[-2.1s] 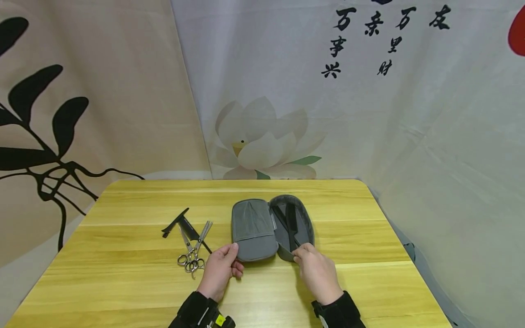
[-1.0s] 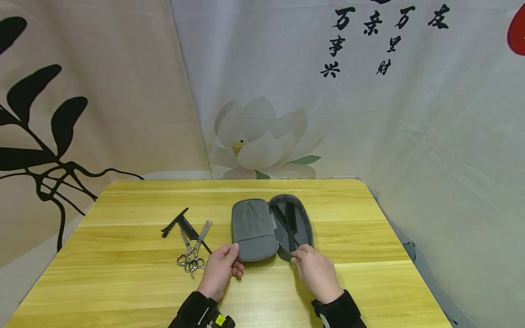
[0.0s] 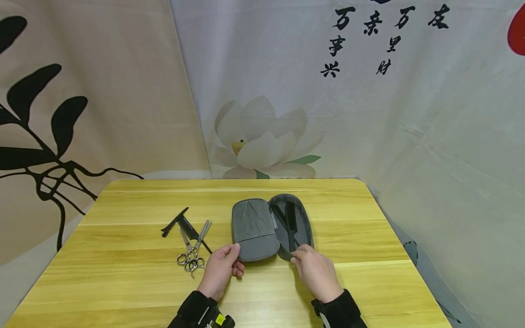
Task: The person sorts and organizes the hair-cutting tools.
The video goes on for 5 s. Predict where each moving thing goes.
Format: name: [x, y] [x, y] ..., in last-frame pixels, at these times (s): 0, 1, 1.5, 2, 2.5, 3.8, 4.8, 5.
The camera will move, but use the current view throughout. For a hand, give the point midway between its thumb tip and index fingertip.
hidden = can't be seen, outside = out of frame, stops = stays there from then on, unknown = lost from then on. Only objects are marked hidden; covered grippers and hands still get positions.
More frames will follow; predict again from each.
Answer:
black rat-tail comb: [192, 232] [192, 232] [192, 232] [192, 232] [191, 232] [226, 211] [299, 235] [285, 241]
left hand: [239, 246] [232, 241] [225, 236] [205, 247] [210, 256] [211, 244] [267, 266] [262, 257]
right hand: [288, 260] [287, 255] [288, 251] [290, 246] [290, 247] [288, 248] [277, 258] [273, 264]

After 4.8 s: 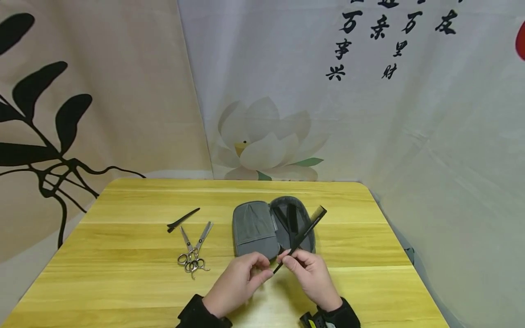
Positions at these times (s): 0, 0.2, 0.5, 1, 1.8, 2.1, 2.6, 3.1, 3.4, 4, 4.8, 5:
black rat-tail comb: [302, 238] [287, 244] [263, 249] [250, 253] [241, 250] [243, 246] [250, 240] [252, 239] [254, 237] [273, 220] [288, 226] [289, 227]
left hand: [268, 269] [263, 259] [256, 252] [242, 245] [233, 242] [225, 235] [228, 239] [240, 250] stops
right hand: [279, 261] [274, 267] [268, 272] [267, 274] [267, 277] [269, 273] [272, 268] [273, 266] [273, 265] [284, 250] [293, 250] [293, 252]

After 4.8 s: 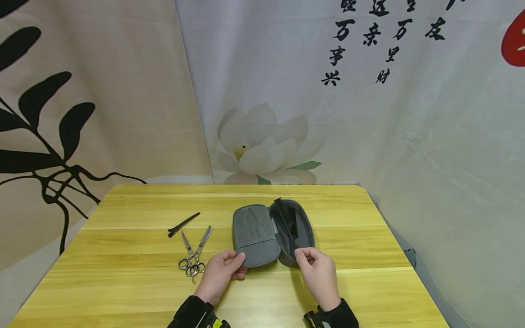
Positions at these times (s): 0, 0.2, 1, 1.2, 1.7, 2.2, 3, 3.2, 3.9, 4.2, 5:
right hand: [292, 252] [293, 254] [290, 252] [295, 248] [282, 256] [286, 253] [288, 258] stops

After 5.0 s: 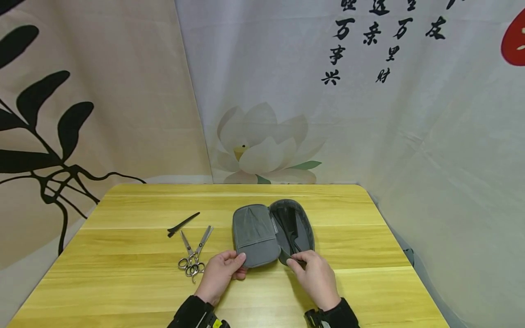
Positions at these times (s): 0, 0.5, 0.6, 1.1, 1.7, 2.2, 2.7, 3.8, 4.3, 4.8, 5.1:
long black hair clip: [183, 223] [183, 223] [183, 223] [183, 223] [183, 223] [184, 223] [184, 223] [205, 214] [226, 223] [245, 237] [260, 253]
left hand: [242, 255] [241, 254] [241, 254] [240, 253] [211, 237] [176, 226] [174, 230] [200, 228] [222, 237] [244, 250] [259, 261]
right hand: [286, 261] [286, 261] [286, 260] [287, 259] [288, 257] [288, 256] [288, 256] [287, 256] [287, 256] [275, 263] [269, 271]

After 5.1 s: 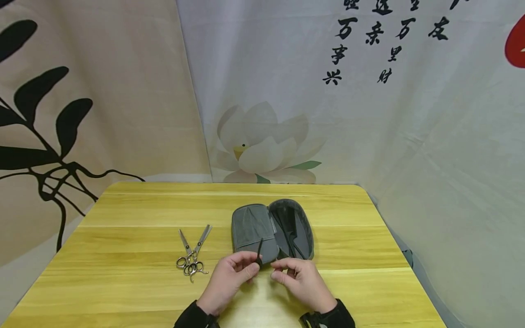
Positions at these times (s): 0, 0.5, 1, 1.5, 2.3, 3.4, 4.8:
long black hair clip: [259, 253] [268, 273] [267, 272] [260, 270] [258, 257] [269, 243] [291, 236]
left hand: [258, 261] [266, 273] [267, 274] [266, 271] [259, 272] [244, 257] [246, 257]
right hand: [268, 271] [266, 279] [266, 281] [267, 279] [274, 265] [281, 257] [301, 243]

